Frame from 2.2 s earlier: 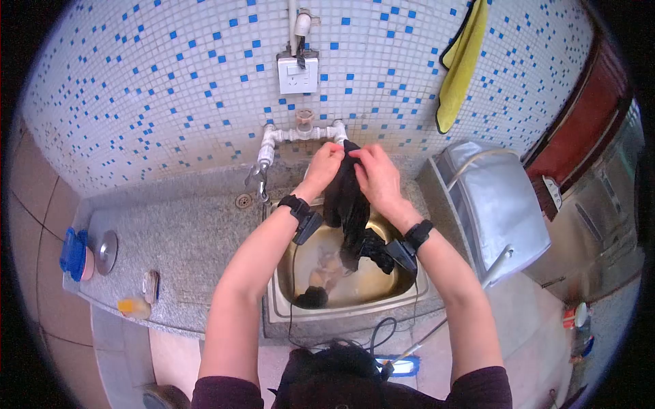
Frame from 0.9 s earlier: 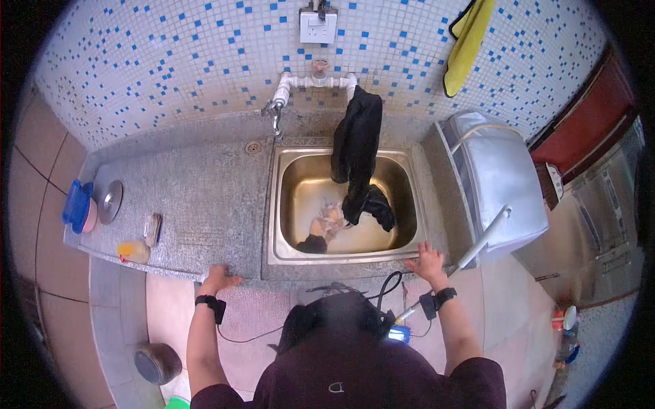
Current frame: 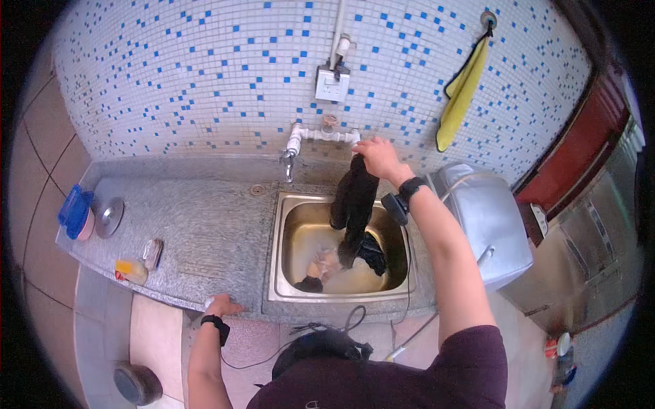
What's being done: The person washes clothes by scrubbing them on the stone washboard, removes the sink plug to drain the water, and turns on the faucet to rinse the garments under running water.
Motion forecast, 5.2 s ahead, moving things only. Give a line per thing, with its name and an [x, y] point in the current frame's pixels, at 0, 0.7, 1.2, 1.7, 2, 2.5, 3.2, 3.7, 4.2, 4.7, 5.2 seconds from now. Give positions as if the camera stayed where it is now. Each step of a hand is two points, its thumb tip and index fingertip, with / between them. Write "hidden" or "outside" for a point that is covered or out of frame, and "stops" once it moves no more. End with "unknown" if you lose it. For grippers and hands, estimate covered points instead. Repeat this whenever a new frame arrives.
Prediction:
black garment: [355, 204] [355, 201] [355, 208] [348, 218] [347, 222] [349, 247] [333, 267] [346, 258] [349, 257] [346, 234] [367, 152]
left hand: [243, 307]/[227, 298] [245, 306]/[229, 296] [244, 310]/[226, 293] [244, 311]/[226, 294] [244, 310]/[224, 298] [245, 310]/[224, 295] [245, 310]/[225, 298] [335, 267]/[337, 254] [333, 280]/[341, 266] [330, 193]/[338, 187] [356, 94]/[363, 85]
right hand: [368, 153]/[358, 143] [368, 153]/[366, 149] [378, 165]/[374, 161] [362, 173]/[365, 167] [366, 188]/[367, 181] [354, 225]/[355, 218] [344, 256]/[344, 249] [346, 268]/[344, 260] [365, 261]/[368, 253] [382, 234]/[388, 225] [434, 127]/[441, 123]

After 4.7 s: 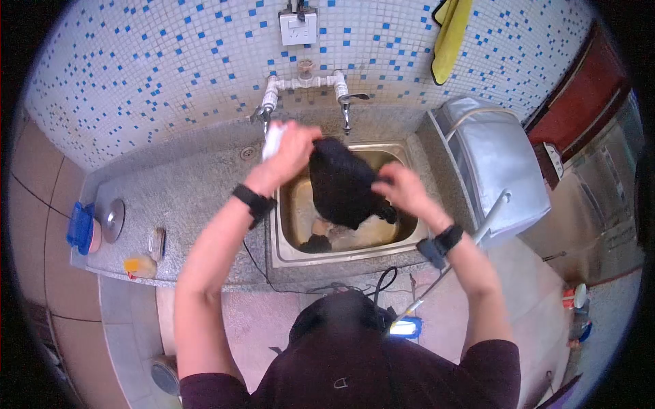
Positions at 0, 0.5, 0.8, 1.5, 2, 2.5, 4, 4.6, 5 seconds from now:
black garment: [342, 186] [350, 93] [338, 206] [337, 221] [349, 204] [358, 133] [339, 192] [338, 209] [342, 212]
left hand: [308, 145]/[316, 137] [305, 25]/[315, 13] [305, 203]/[314, 200] [320, 246]/[318, 241] [338, 190]/[342, 173] [362, 76]/[370, 59] [289, 179]/[294, 167] [336, 252]/[348, 238] [335, 248]/[343, 233]
right hand: [377, 184]/[383, 172] [417, 47]/[426, 42] [372, 208]/[375, 201] [361, 245]/[363, 239] [352, 181]/[353, 173] [345, 192]/[352, 186] [373, 190]/[373, 182] [350, 227]/[346, 228] [362, 209]/[357, 208]

